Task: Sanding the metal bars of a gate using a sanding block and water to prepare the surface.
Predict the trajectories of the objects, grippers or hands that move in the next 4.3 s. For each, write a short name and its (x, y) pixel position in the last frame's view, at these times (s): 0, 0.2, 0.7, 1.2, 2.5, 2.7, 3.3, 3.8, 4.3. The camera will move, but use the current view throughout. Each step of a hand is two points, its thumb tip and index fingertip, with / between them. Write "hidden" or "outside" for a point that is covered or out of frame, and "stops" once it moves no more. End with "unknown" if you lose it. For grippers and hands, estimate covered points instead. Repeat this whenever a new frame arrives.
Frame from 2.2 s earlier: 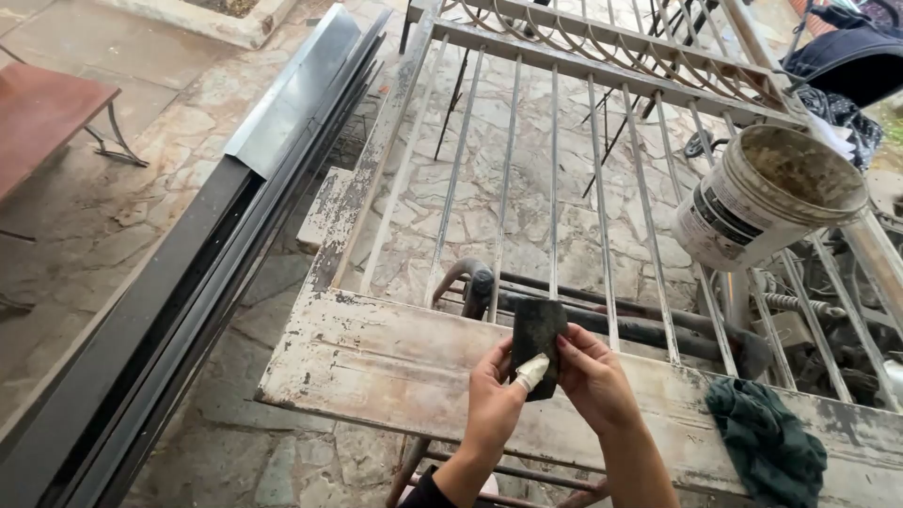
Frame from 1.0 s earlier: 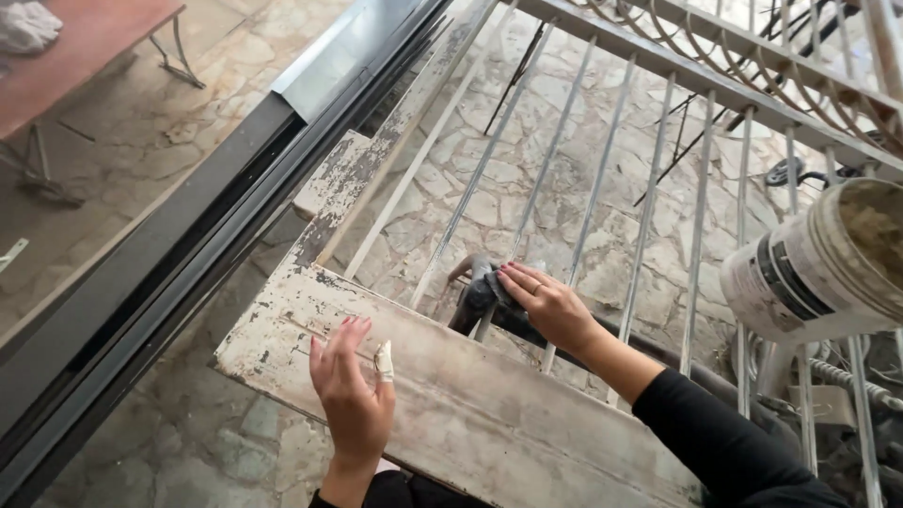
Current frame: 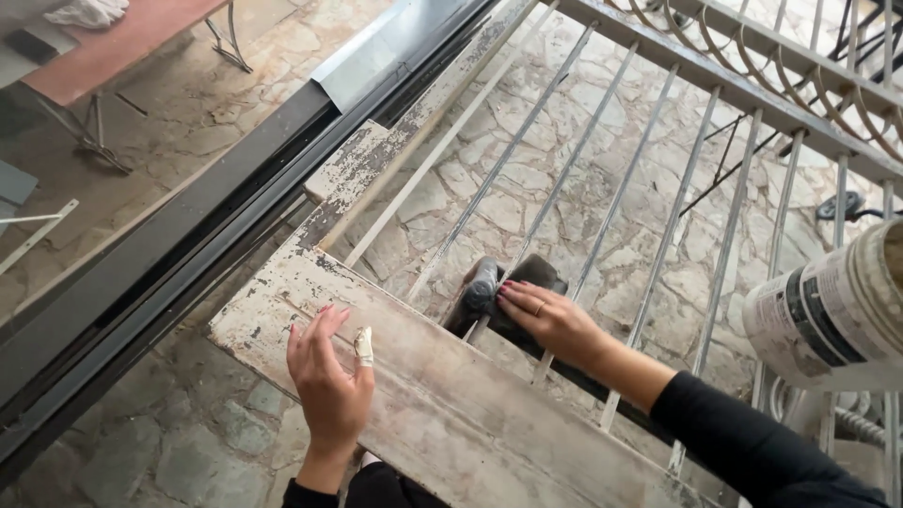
black sandpaper sheet: (526, 295) (525, 296) (561, 276) (554, 296) (509, 303) (511, 297) (500, 311) stops
right hand: (521, 312)/(499, 301) (519, 318)/(497, 303) (573, 286)/(534, 276) (552, 277)/(553, 267) (492, 289)/(532, 272) (492, 284)/(545, 263) (479, 316)/(511, 308) (488, 317)/(516, 284) (457, 323)/(535, 301)

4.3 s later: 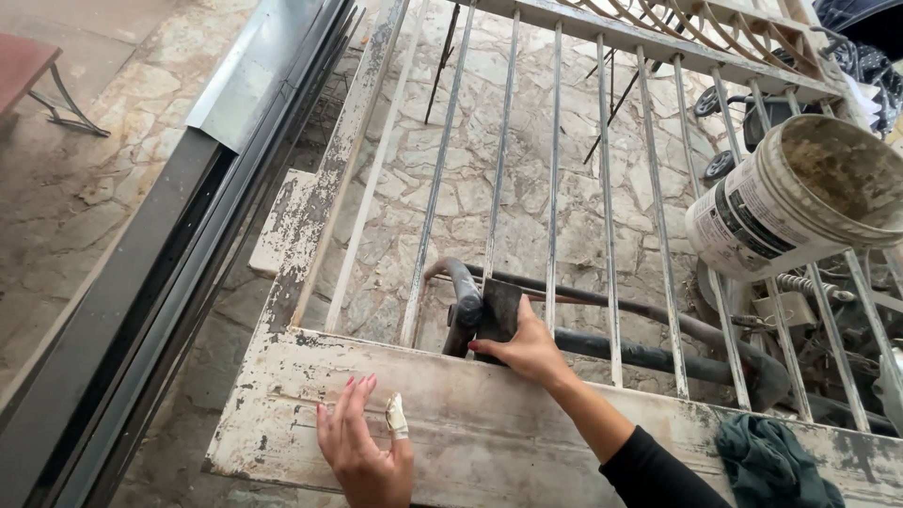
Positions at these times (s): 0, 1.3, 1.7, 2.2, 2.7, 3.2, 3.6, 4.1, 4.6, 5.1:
black sandpaper sheet: (498, 317) (523, 291) (540, 251) (515, 281) (501, 297) (515, 308) (512, 314) (515, 309) (516, 303) (518, 299)
right hand: (467, 343)/(525, 291) (511, 291)/(541, 232) (533, 263)/(545, 255) (509, 324)/(485, 289) (525, 331)/(486, 291) (495, 352)/(481, 318) (508, 358)/(479, 327) (509, 362)/(479, 329) (434, 391)/(484, 315) (436, 382)/(487, 312)

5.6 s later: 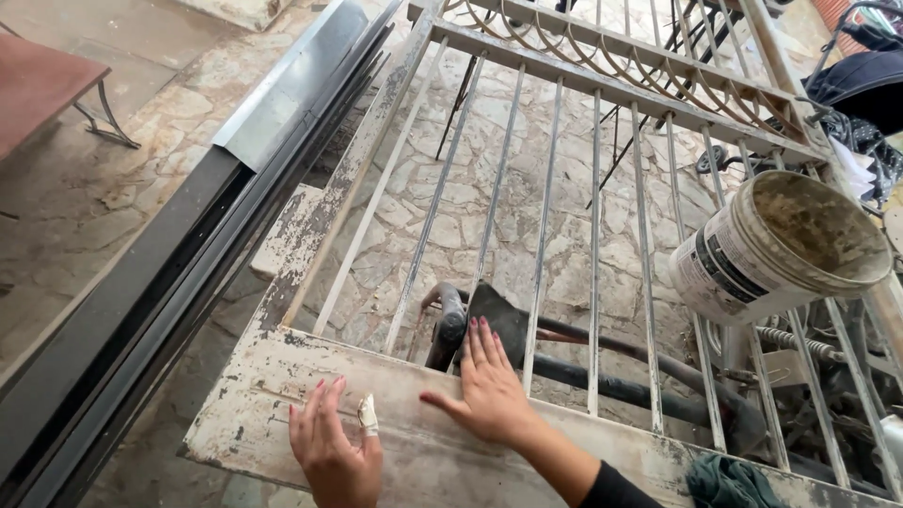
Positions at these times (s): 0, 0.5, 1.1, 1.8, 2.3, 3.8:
right hand: (417, 392)/(464, 330) (426, 368)/(472, 314) (426, 384)/(470, 324) (431, 407)/(455, 350) (446, 409)/(456, 354) (435, 402)/(460, 344)

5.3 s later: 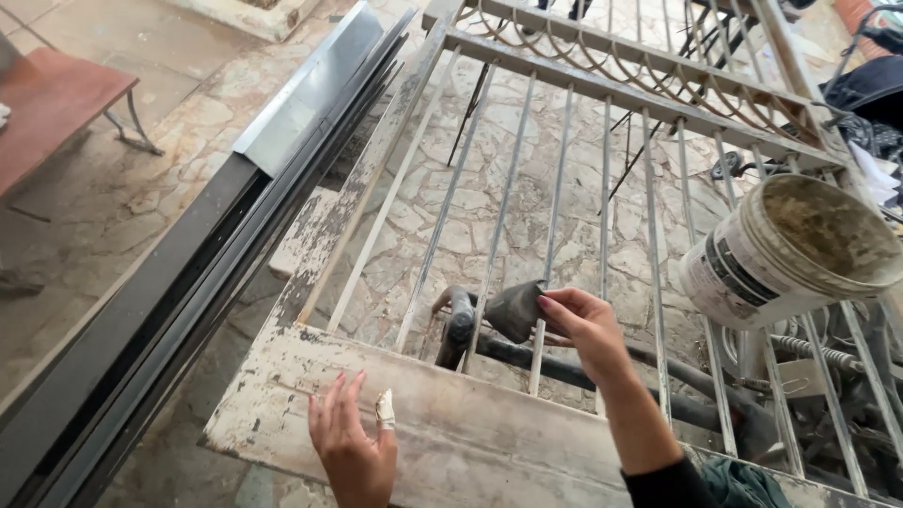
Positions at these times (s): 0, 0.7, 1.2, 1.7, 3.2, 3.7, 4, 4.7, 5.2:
black sandpaper sheet: (515, 309) (589, 368) (463, 318) (379, 337) (362, 338) (359, 339) (358, 336) (364, 325) (347, 323)
dark green rag: (741, 484) (741, 484) (741, 484) hidden (526, 309) (514, 340) (513, 319) (527, 339) (520, 322)
left hand: (384, 404)/(362, 377) (555, 370)/(552, 333) (434, 336)/(428, 297) (343, 378)/(338, 338) (322, 388)/(312, 344) (323, 392)/(308, 348) (320, 390)/(305, 344) (333, 375)/(318, 331) (314, 372)/(299, 332)
right hand: (542, 303)/(539, 299) (704, 437)/(693, 415) outside unknown

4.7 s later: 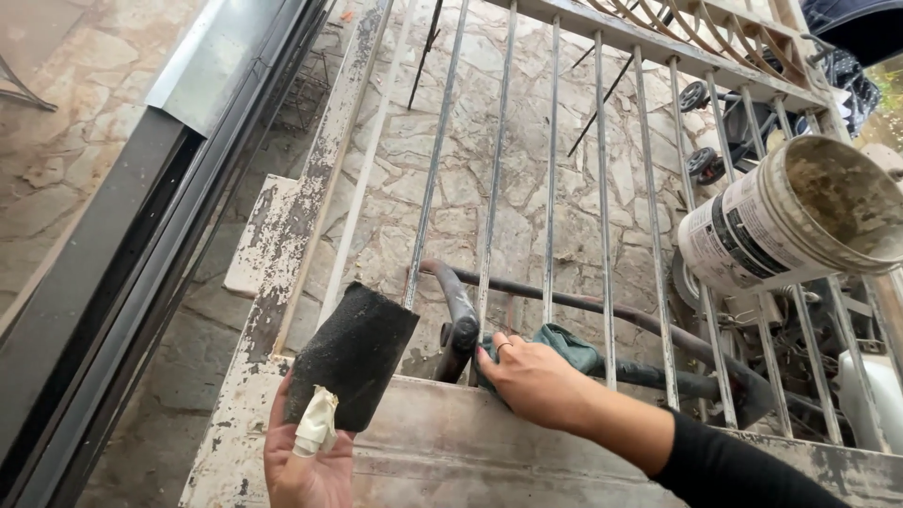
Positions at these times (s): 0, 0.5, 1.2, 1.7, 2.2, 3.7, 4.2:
black sandpaper sheet: (350, 357) (329, 355) (338, 361) (336, 372) (347, 367) (357, 361) (398, 410)
dark green rag: (543, 360) (542, 351) (535, 369) (518, 381) (533, 371) outside (718, 476)
left hand: (323, 428)/(295, 370) (299, 426)/(272, 373) (304, 433)/(279, 378) (296, 440)/(276, 387) (318, 429)/(291, 386) (320, 438)/(291, 371) (380, 481)/(346, 417)
right hand: (508, 371)/(478, 349) (513, 366)/(496, 361) (520, 366)/(471, 364) (527, 379)/(487, 379) (505, 349)/(485, 327) outside/(899, 474) (688, 438)/(687, 391)

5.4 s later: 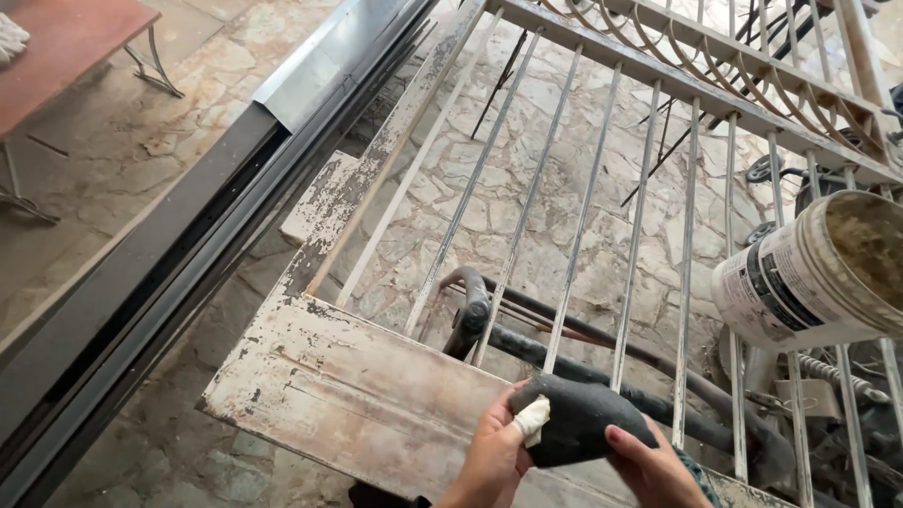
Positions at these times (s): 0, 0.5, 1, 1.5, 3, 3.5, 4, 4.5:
black sandpaper sheet: (578, 421) (506, 321) (521, 302) (533, 337) (534, 326) (535, 325) (543, 327) (533, 316)
left hand: (544, 406)/(542, 379) (421, 376)/(379, 328) (410, 378)/(369, 328) (397, 395)/(356, 347) (382, 398)/(359, 367) (382, 400)/(361, 365) (375, 408)/(364, 367) (381, 409)/(368, 365)
right hand: (613, 428)/(610, 413) (525, 342)/(507, 302) (504, 328)/(502, 293) (492, 355)/(491, 326) (498, 351)/(497, 320) (504, 341)/(497, 312) (519, 344)/(502, 317) (513, 334)/(503, 307)

